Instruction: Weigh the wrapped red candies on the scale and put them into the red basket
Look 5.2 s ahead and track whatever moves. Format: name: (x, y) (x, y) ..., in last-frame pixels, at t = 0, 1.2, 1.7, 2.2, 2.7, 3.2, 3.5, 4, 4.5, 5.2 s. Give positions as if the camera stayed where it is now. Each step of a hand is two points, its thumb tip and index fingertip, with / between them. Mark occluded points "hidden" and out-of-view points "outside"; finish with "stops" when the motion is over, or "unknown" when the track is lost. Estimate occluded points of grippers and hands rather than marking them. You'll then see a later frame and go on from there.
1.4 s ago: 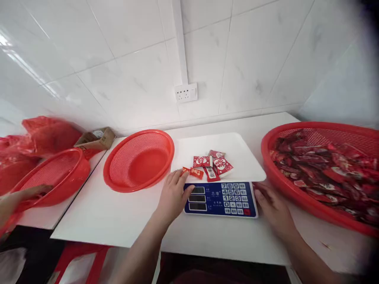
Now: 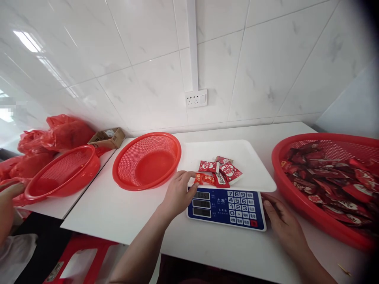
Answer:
small orange-red candy: (199, 178) (199, 175) (198, 176) (177, 165) (161, 157) stops
small orange-red candy: (209, 180) (209, 180) (209, 180) (209, 180) (208, 178) (139, 177) stops
red KitKat candy with white ends: (208, 166) (208, 166) (208, 166) (208, 166) (208, 166) (208, 166) (211, 166) (208, 167) (179, 150) (146, 169)
left hand: (196, 183)/(198, 177) (199, 175)/(200, 173) (198, 179)/(199, 174) (182, 166)/(183, 160) (205, 180)/(206, 176) (194, 170)/(199, 162) (205, 169)/(209, 169) (206, 172)/(206, 169) (176, 155)/(178, 151) (228, 193)/(219, 189)

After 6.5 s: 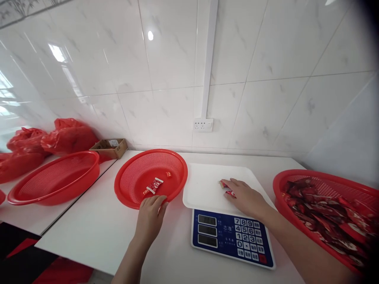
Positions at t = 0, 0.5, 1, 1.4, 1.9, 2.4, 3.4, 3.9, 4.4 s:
pair of red wrapped candies: (229, 190) (225, 182) (157, 185) stops
left hand: (164, 202)/(168, 199) (161, 207)/(163, 204) (161, 208)/(164, 204) (154, 198)/(155, 194) (171, 197)/(170, 189) (175, 202)/(173, 194) (187, 210)/(186, 202) (188, 213)/(187, 204) (190, 213)/(188, 204)
right hand: (227, 192)/(222, 183) (227, 180)/(225, 184) (164, 171)/(166, 162) (252, 183)/(246, 178) (333, 248)/(306, 226) (280, 198)/(280, 193) unknown

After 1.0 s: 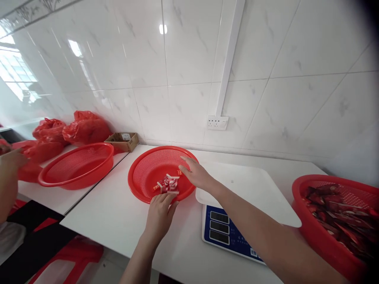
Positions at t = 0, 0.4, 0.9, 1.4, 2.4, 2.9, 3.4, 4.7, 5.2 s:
left hand: (175, 201)/(178, 198) (168, 190)/(168, 187) (185, 191)/(183, 184) (190, 196)/(187, 189) (202, 204)/(200, 197) (202, 208)/(200, 200) (205, 208)/(202, 200) (206, 210)/(202, 202) (210, 211)/(207, 203)
right hand: (180, 165)/(180, 157) (273, 184)/(265, 178) (362, 261)/(330, 235) (299, 203)/(299, 199) unknown

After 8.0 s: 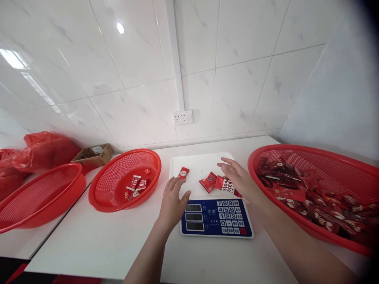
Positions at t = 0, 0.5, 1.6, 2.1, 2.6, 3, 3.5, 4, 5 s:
red candy with round white logo: (184, 173) (190, 178) stops
red candy with large white characters: (227, 185) (232, 184) (195, 190) stops
left hand: (187, 190)/(187, 181) (198, 193)/(196, 183) (200, 212)/(204, 204) (202, 220)/(205, 215) (202, 221)/(204, 216) (202, 222)/(204, 217) (203, 224)/(204, 219) (204, 227)/(206, 219) (206, 228)/(207, 221)
right hand: (221, 165)/(219, 159) (231, 165)/(227, 161) (271, 183)/(267, 169) unknown

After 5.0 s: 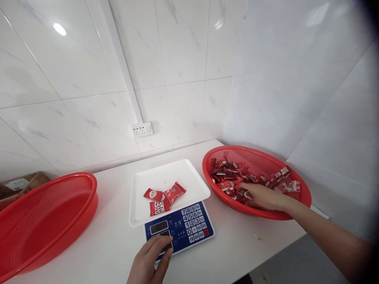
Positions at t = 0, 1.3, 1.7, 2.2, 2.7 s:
small red and white candy: hidden hidden (225, 166) (157, 186) (157, 186)
dark red candy with white lettering: hidden (233, 186) (238, 169) (178, 183) (230, 189)
left hand: (170, 250)/(172, 240) (166, 251)/(168, 241) (169, 251)/(173, 242) (159, 258)/(165, 249) (164, 254)/(169, 246)
right hand: (249, 202)/(240, 198) (233, 192)/(223, 181) (229, 175)/(228, 165) (174, 188)/(177, 183) (220, 189)/(222, 189)

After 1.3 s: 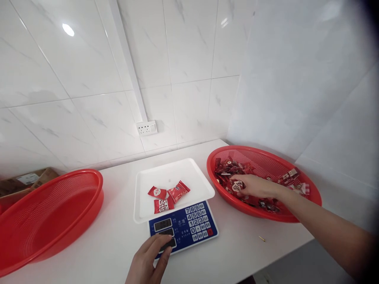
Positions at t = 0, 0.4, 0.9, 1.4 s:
small red and white candy: hidden (231, 165) (162, 184) (162, 184)
dark red candy with white lettering: (238, 186) (245, 169) (183, 181) (235, 189)
left hand: (170, 248)/(173, 238) (174, 248)/(177, 239) (164, 255)/(169, 246) (168, 250)/(173, 243)
right hand: (239, 192)/(228, 181) (235, 175)/(233, 164) (179, 187)/(181, 181) (226, 189)/(227, 189)

